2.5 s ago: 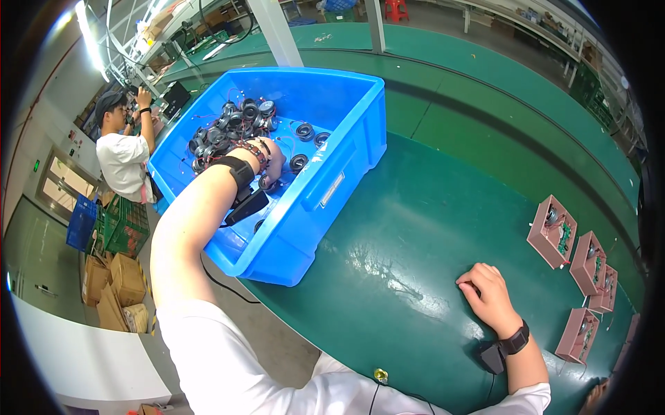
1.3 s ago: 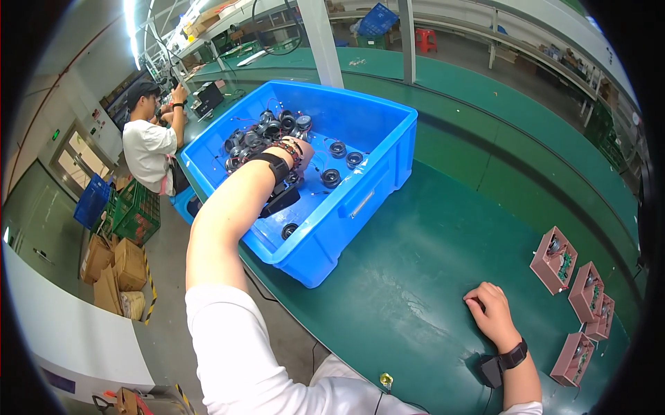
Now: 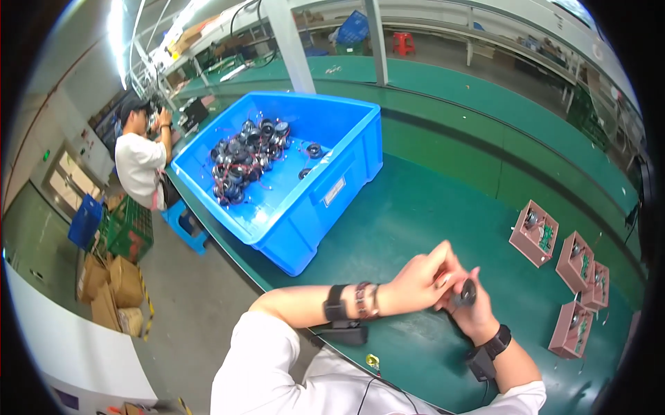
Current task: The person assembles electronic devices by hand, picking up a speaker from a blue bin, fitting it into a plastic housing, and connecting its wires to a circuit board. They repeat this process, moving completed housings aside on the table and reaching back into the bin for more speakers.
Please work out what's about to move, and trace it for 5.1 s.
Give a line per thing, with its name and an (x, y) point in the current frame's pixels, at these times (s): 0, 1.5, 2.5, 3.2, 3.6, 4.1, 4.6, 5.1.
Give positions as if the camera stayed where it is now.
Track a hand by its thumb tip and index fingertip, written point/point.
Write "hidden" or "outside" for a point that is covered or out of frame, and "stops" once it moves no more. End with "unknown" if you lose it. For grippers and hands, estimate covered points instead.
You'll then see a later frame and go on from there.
round black speaker with wires: (467, 294) (482, 258) (488, 264) (482, 258) (481, 257) (490, 257) (482, 266) (482, 262)
left hand: (458, 276)/(450, 272) (490, 240)/(497, 232) (485, 235)/(484, 229) (483, 244)/(498, 231) (477, 227)/(485, 220) (467, 217)/(473, 213) (469, 220)/(474, 216) (470, 228)/(474, 228)
right hand: (472, 266)/(444, 281) (500, 251)/(484, 239) (507, 251)/(489, 253) (499, 250)/(483, 238) (497, 252)/(483, 237) (473, 260)/(489, 239) (459, 268)/(482, 246) (464, 267)/(486, 240)

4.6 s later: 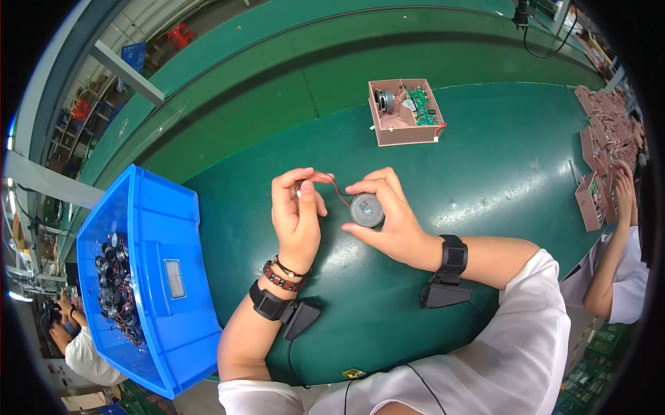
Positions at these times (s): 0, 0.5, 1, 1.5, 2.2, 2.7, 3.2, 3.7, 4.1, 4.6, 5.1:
round black speaker with wires: (367, 210) (364, 206) (362, 205) (363, 205) (363, 205) (367, 210) (363, 201) (331, 185) stops
pink housing with circuit board: (406, 111) (406, 111) (406, 111) (406, 111) (406, 111) (406, 111) (406, 111) (406, 111) (404, 106) (472, 107) (483, 110)
left hand: (306, 182)/(309, 171) (316, 187)/(321, 181) (320, 187)/(320, 184) (335, 185)/(324, 177) (335, 183)/(333, 179) (334, 179)/(344, 166) (361, 198)/(361, 168) (348, 194)/(333, 163) (348, 187)/(326, 158) (353, 191)/(335, 164) (353, 191)/(318, 156)
right hand: (345, 229)/(348, 189) (351, 222)/(347, 179) (355, 221)/(349, 177) (358, 222)/(349, 184) (355, 222)/(350, 186) (356, 227)/(353, 184) (362, 192)/(359, 171) (353, 191)/(351, 154) (380, 145)/(379, 117) (453, 111)/(453, 95) (377, 176)/(372, 129)

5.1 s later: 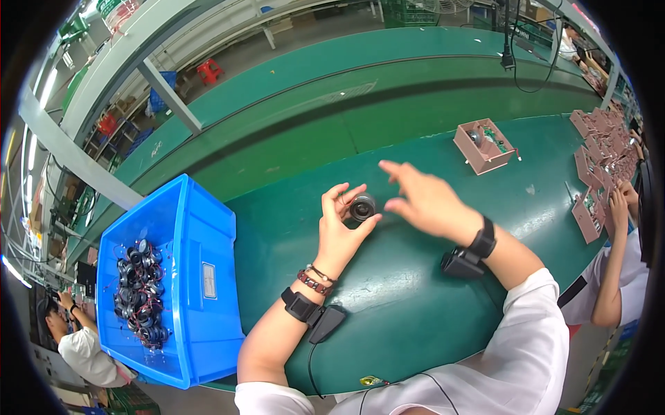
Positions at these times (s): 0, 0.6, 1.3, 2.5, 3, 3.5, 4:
round black speaker with wires: (361, 210) (382, 218) (386, 220) (387, 223) (388, 218) (388, 219) (379, 212)
left hand: (376, 216)/(347, 186) (392, 235)/(381, 195) (375, 210)/(377, 205) (375, 208)/(380, 204) (379, 206)/(380, 202) (374, 204)/(374, 201) (355, 204)/(357, 199)
right hand: (397, 204)/(392, 164) (381, 218)/(379, 182) (381, 213)/(376, 194) (382, 217)/(377, 197) (385, 213)/(380, 196) (384, 218)/(379, 204) (377, 224)/(371, 199)

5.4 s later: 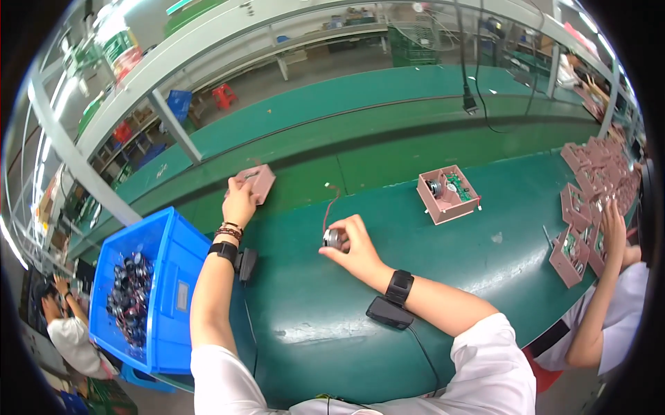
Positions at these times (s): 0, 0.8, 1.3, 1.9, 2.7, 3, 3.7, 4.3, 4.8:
round black speaker with wires: (335, 240) (329, 255) (329, 322) (325, 340) (321, 339) (320, 338) (322, 338) (325, 339) (328, 341)
pink housing with circuit board: (255, 184) (334, 327) (335, 333) (325, 339) (323, 339) (314, 335) (323, 339) stops
left hand: (258, 198)/(251, 192) (317, 365)/(309, 352) (322, 374)/(323, 365) (330, 383)/(333, 379) (331, 382)/(332, 379) unknown
right hand: (323, 251)/(332, 228) (323, 270)/(327, 235) (332, 342)/(330, 308) (329, 361)/(326, 329) (328, 353)/(318, 323) (324, 351)/(319, 323) (327, 352)/(320, 326) (335, 354)/(322, 327) (341, 362)/(323, 330)

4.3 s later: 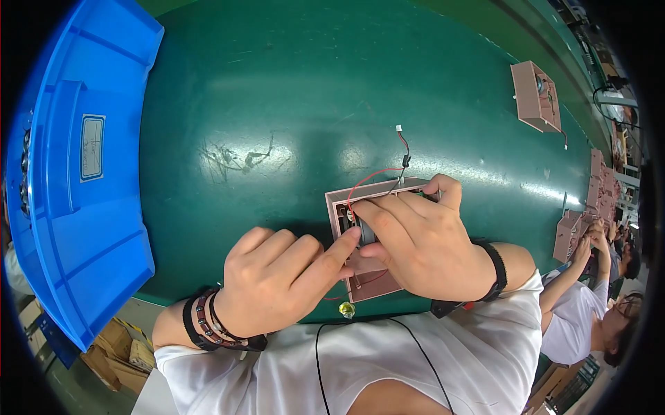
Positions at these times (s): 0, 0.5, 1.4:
left hand: (338, 269)/(348, 231) (304, 268)/(347, 223) (345, 293)/(345, 270)

